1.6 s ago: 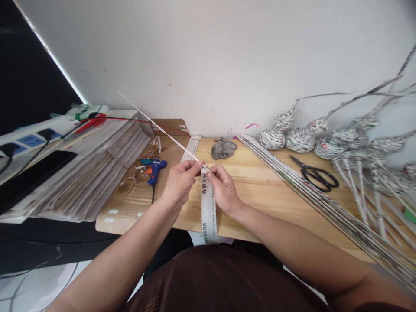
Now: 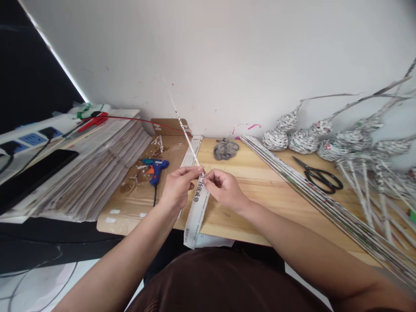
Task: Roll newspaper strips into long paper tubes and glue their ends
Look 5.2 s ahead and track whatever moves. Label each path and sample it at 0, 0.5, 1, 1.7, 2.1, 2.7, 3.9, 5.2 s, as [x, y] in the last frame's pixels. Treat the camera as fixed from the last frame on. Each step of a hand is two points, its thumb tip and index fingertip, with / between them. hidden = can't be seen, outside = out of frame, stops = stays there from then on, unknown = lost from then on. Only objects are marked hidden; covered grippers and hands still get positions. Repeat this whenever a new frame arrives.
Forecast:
partly rolled newspaper tube: [196, 159] [192, 159] [198, 162] [212, 168] [210, 168] [208, 172] [208, 175] [234, 161]
left hand: [204, 168]/[200, 170] [201, 166]/[197, 169] [206, 170]/[202, 173] [215, 190]/[211, 186] [216, 199]/[212, 186] [215, 203]/[211, 201] [215, 208]/[208, 189] [217, 153]/[218, 141]
right hand: [203, 181]/[208, 185] [201, 183]/[208, 188] [204, 179]/[208, 184] [206, 181]/[209, 182] [206, 189]/[211, 193] [204, 193]/[212, 192] [205, 197]/[209, 192] [213, 167]/[221, 166]

